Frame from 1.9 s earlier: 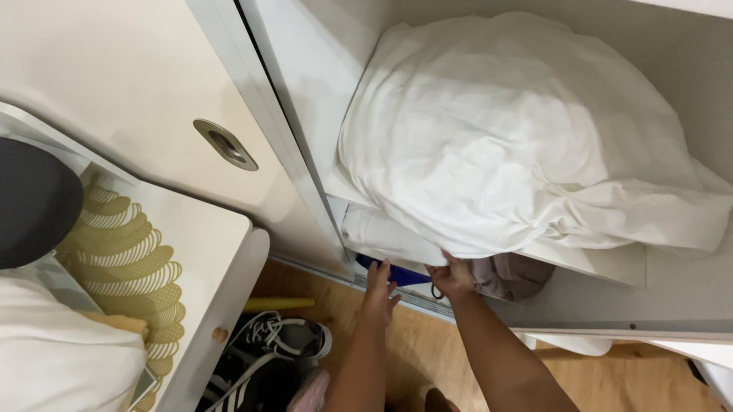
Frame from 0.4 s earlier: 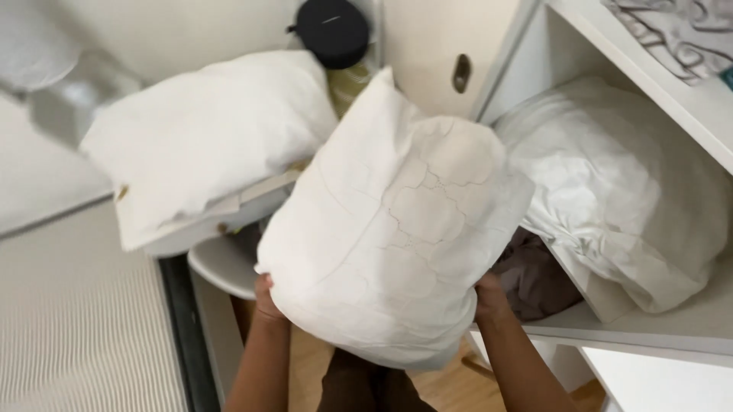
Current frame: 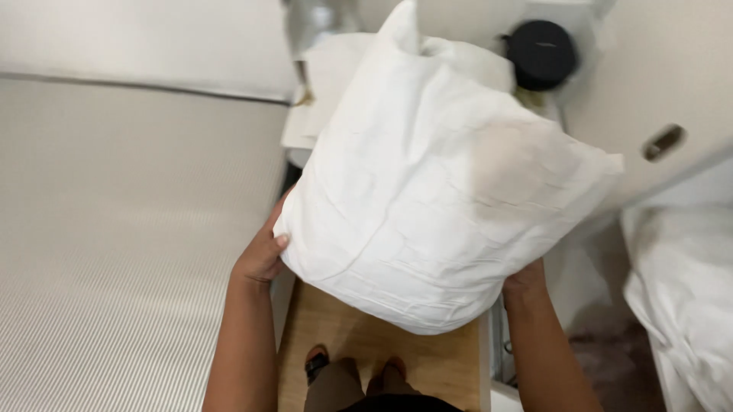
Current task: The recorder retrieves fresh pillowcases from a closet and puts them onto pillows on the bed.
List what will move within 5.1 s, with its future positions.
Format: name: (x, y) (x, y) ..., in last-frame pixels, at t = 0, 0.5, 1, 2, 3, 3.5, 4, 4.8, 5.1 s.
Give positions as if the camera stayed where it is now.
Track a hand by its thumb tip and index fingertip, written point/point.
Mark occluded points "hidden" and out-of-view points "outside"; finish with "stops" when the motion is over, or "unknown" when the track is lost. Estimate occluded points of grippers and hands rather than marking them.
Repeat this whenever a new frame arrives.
white quilted fitted sheet: (429, 189) (200, 257) (55, 272) (112, 285) (90, 258) (107, 281) (99, 269) (95, 279) (86, 229)
left hand: (284, 238)/(297, 184) (99, 344)/(127, 325) outside (46, 313)/(106, 286) (12, 347)/(21, 333) (112, 256)/(83, 242) (80, 276)/(68, 276) (66, 316)/(37, 285) (77, 355)/(70, 347)
right hand: (512, 227)/(491, 203) (280, 232)/(267, 230) (144, 216)/(155, 211) (158, 280)/(134, 290) (164, 142)/(163, 137) (140, 196)/(127, 183) (112, 161)/(108, 164) (88, 177)/(81, 175) (52, 36)/(45, 37)

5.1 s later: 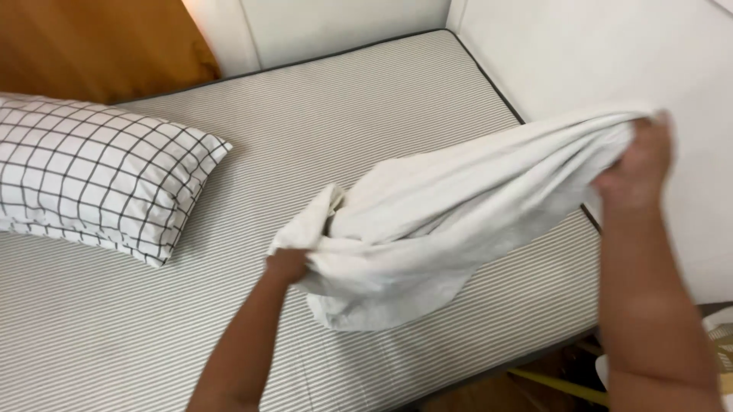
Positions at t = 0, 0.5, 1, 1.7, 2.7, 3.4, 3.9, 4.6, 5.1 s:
white quilted fitted sheet: (424, 223) (407, 225) (379, 248) (380, 250) (367, 254) (392, 225) (373, 256) (345, 264) (343, 266)
left hand: (304, 261)/(306, 247) (203, 154)/(176, 135) (391, 229)/(378, 216) (361, 212)/(383, 196) (378, 210)/(363, 181) (251, 173)/(229, 142) (356, 214)/(343, 158) (274, 175)/(282, 170) (280, 210)/(276, 198)
right hand: (639, 107)/(630, 101) (604, 202)/(604, 196) (417, 284)/(403, 260) (469, 212)/(469, 223) (476, 257)/(452, 260) (633, 136)/(628, 133) (509, 168)/(483, 163) (424, 266)/(439, 270) (337, 268)/(348, 270)

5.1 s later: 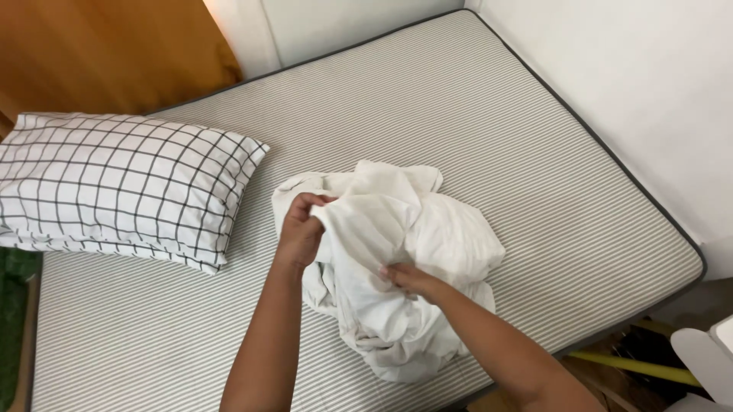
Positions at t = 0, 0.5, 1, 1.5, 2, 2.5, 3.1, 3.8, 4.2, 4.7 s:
white quilted fitted sheet: (389, 265) (413, 256) (465, 216) (454, 204) (527, 176) (469, 219) (509, 231) (521, 213) (543, 219) (481, 219)
left hand: (326, 216)/(320, 203) (431, 224)/(449, 149) (456, 146)/(468, 148) (454, 62)/(473, 50) (381, 101)/(394, 96) (342, 105)/(338, 101) (549, 144)/(553, 134) (492, 143)/(474, 115) (606, 128)/(597, 104) (443, 91)/(443, 86)
right hand: (381, 268)/(389, 268) (496, 180)/(472, 166) (603, 171)/(618, 95) (546, 222)/(542, 222) outside (627, 190)/(624, 193) (638, 160)/(605, 128) (678, 90)/(653, 95) (677, 107)/(621, 71) (628, 182)/(610, 177)

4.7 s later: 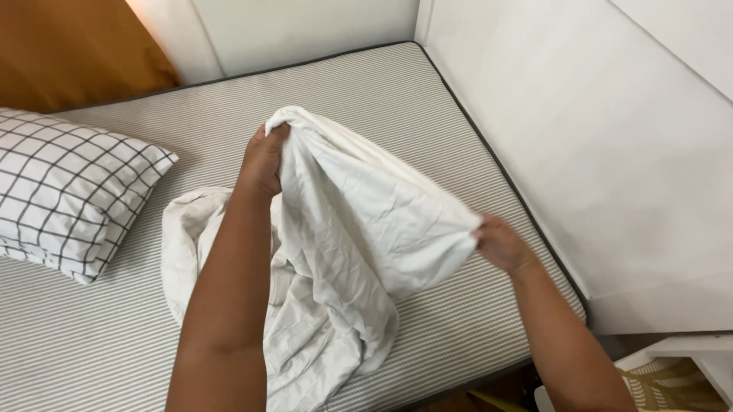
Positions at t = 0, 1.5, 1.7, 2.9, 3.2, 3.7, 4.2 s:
white quilted fitted sheet: (321, 257) (268, 283) (269, 269) (268, 238) (270, 241) (298, 240) (313, 261)
left hand: (286, 123)/(291, 117) (210, 141)/(210, 138) (182, 116)/(181, 108) (219, 130)/(213, 114) (191, 129)/(186, 121) (227, 121)/(222, 117) (266, 141)/(232, 104)
right hand: (475, 233)/(463, 225) (365, 246)/(361, 240) (333, 329)/(342, 292) (339, 303)/(346, 284) (397, 260)/(390, 256) (450, 195)/(466, 156) (395, 258)/(396, 244)

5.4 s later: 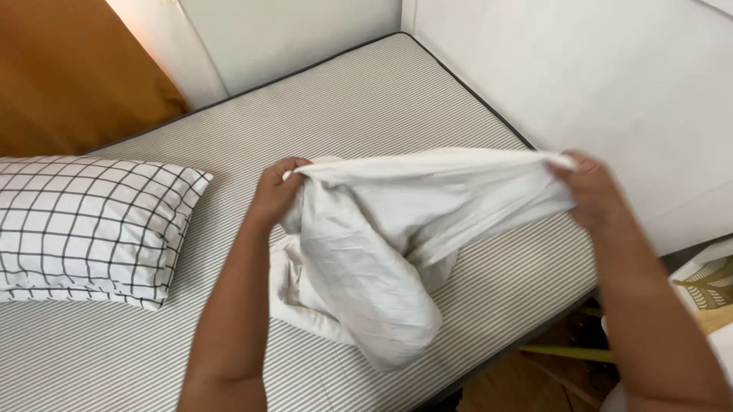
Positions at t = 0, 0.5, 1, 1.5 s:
white quilted fitted sheet: (372, 246) (391, 211) (396, 246) (405, 276)
left hand: (305, 175)/(316, 164) (251, 94)/(247, 82) (327, 180)/(301, 147) (406, 220)/(413, 212)
right hand: (548, 163)/(550, 152) (499, 185)/(513, 136) (493, 167)/(484, 163) (432, 219)/(430, 181)

